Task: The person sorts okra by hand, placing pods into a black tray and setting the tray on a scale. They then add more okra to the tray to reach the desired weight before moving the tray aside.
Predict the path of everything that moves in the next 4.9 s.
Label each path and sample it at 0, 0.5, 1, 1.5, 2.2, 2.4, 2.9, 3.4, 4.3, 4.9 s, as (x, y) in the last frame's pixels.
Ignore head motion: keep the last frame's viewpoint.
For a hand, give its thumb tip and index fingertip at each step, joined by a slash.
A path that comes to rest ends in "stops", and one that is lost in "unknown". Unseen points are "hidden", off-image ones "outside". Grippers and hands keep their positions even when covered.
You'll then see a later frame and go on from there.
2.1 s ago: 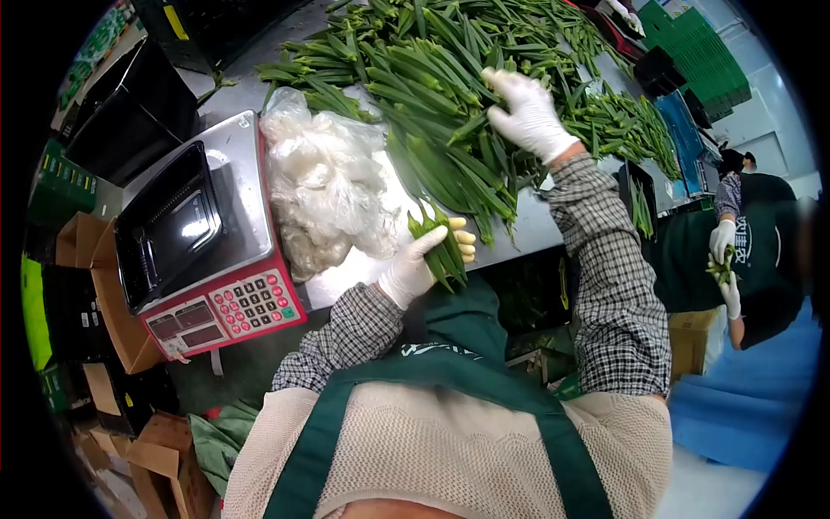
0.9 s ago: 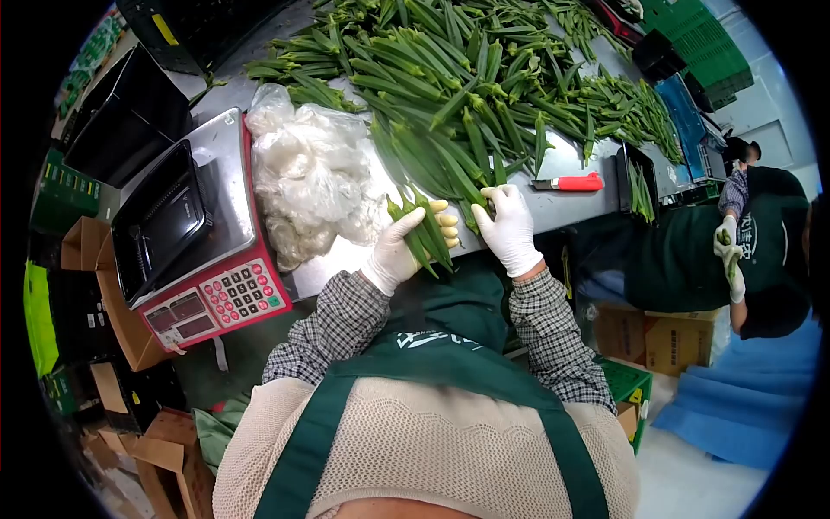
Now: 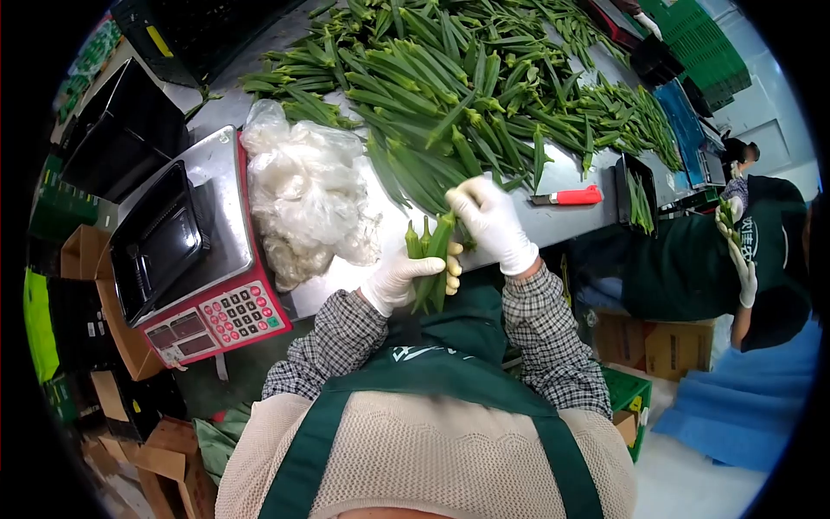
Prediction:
bunch of green okra: (428, 263) (421, 250) stops
green okra pod: (441, 239) (417, 231) (413, 230) (414, 230) hidden hidden hidden hidden hidden hidden
green okra pod: (466, 154) (471, 164) (562, 265) hidden hidden hidden hidden hidden hidden hidden
green okra pod: hidden hidden hidden hidden hidden hidden (462, 208) (559, 284) hidden hidden
left hand: (437, 261)/(457, 248) (418, 240)/(440, 224) (414, 237)/(436, 221) (415, 238)/(436, 222) (412, 238)/(437, 224) (406, 238)/(432, 223) (413, 238)/(438, 226) stops
right hand: (450, 197)/(459, 196) (481, 190)/(475, 180) (568, 289)/(562, 276) (462, 214)/(465, 181) (503, 233)/(504, 215) (431, 191)/(440, 181) (478, 232)/(483, 222) (558, 253)/(566, 230) (441, 109)/(442, 103) (511, 77)/(497, 72)

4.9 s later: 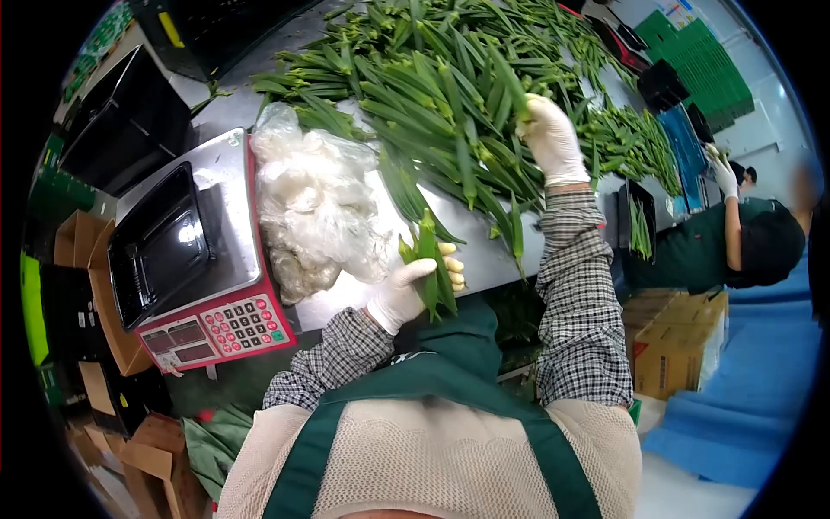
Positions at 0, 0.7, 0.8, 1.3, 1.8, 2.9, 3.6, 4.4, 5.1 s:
green okra pod: (516, 234) (516, 234) (523, 236) (553, 249) (572, 297) hidden hidden hidden hidden
right hand: (532, 104)/(518, 97) (527, 216)/(529, 208) (510, 191)/(514, 184) (553, 223)/(559, 218) (577, 281)/(582, 272) (623, 237)/(623, 236) (396, 141)/(404, 126) (559, 253)/(564, 234) (472, 176)/(473, 164)

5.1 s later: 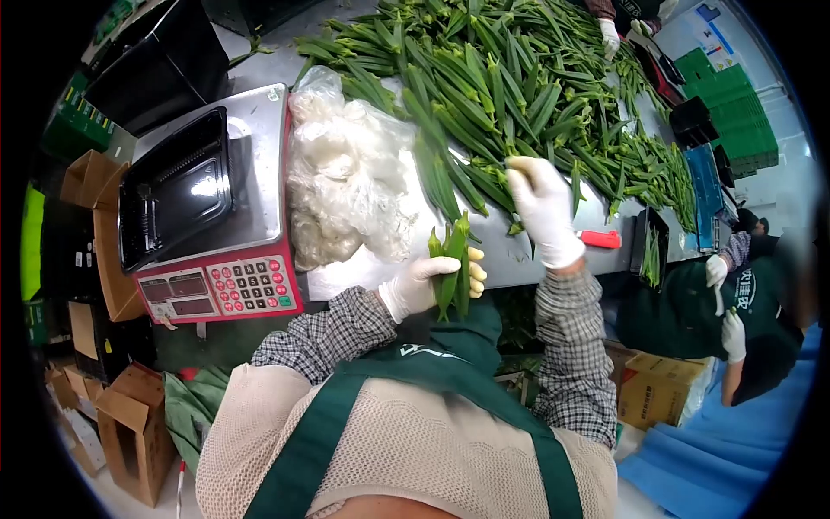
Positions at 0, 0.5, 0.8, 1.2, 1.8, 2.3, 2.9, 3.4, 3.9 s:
green okra pod: hidden hidden (530, 260) (537, 253) (470, 269) (467, 255) hidden hidden hidden
green okra pod: hidden hidden hidden hidden hidden hidden (537, 201) (499, 237) (458, 258)
left hand: (452, 262)/(480, 256) (448, 262)/(476, 250) (452, 259)/(475, 250) (450, 258)/(478, 244) (444, 252)/(475, 235) (437, 243)/(469, 224) (447, 252)/(469, 237) (449, 250)/(469, 233) (421, 248)/(471, 233)
right hand: (510, 174)/(513, 162) (620, 205)/(617, 192) (623, 300)/(628, 293) (527, 260)/(531, 245) (513, 221)/(522, 203) (489, 244)/(491, 219) (545, 222)/(547, 209) (505, 255)/(499, 238) (538, 231)/(543, 216)

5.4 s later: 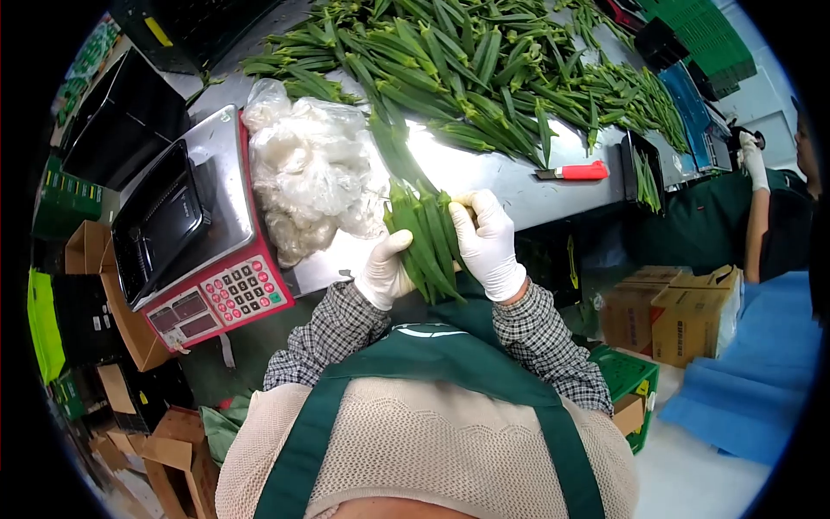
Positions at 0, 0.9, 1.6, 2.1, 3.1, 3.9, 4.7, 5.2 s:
bunch of green okra: (425, 240) (399, 254) (162, 204) (164, 217) stops
left hand: (405, 234)/(441, 207) (370, 249)/(416, 213) (162, 236)/(149, 179) (431, 257)/(436, 242) (490, 224)/(491, 205) (441, 248)/(441, 231) stops
right hand: (454, 208)/(456, 207) (445, 217)/(445, 218) (470, 214)/(480, 210) (518, 139)/(520, 124) (509, 185)/(491, 174) (468, 205)/(474, 208) stops

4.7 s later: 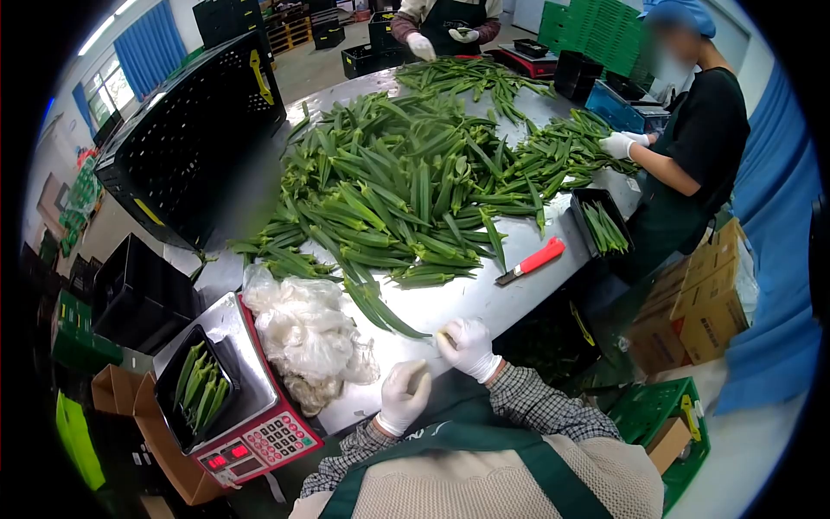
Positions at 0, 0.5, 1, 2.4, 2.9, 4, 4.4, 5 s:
curved okra pod: (396, 320) (396, 320) (396, 320) (380, 385) (404, 356) stops
green okra pod: hidden hidden hidden (353, 313) (404, 306) (402, 355) stops
green okra pod: hidden hidden hidden hidden hidden (432, 284) (466, 260) (467, 273)
short okra pod: hidden hidden hidden hidden hidden (423, 293) (455, 301) (405, 334)
left hand: (427, 376)/(423, 364) (422, 375)/(419, 364) (412, 369)/(411, 361) (356, 378)/(374, 365) (385, 349)/(400, 324) (389, 344)/(402, 331) stops
right hand: (441, 335)/(446, 337) (439, 335)/(443, 335) (416, 338)/(421, 323) (374, 332)/(372, 315) (435, 318)/(425, 321) (438, 294)/(443, 274) (477, 281)/(476, 269) (476, 281)/(475, 268)

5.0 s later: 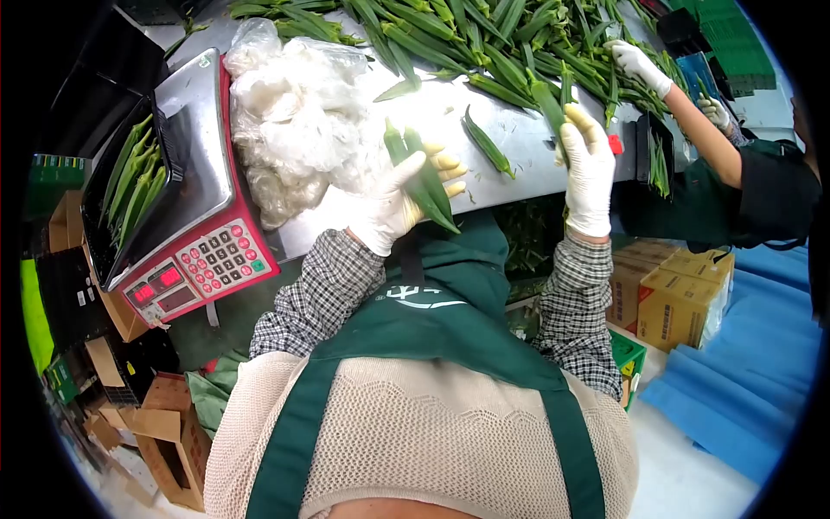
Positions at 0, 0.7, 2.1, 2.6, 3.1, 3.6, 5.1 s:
green okra pod: (551, 112) (442, 166) (443, 174) (438, 165) (435, 162) (438, 170) hidden
short okra pod: (488, 143) (488, 143) (469, 153) (448, 156) (447, 159) (452, 144) hidden
left hand: (416, 152)/(440, 147) (373, 131)/(433, 128) (389, 137)/(441, 133) (384, 137)/(430, 124) (386, 137)/(437, 126) (407, 148)/(434, 133) (88, 211)/(79, 191)
right hand: (561, 125)/(560, 111) (479, 165)/(474, 149) (490, 149)/(478, 128) (476, 163)/(455, 147) (482, 161)/(471, 149) (459, 170)/(459, 152) (471, 155)/(464, 146)

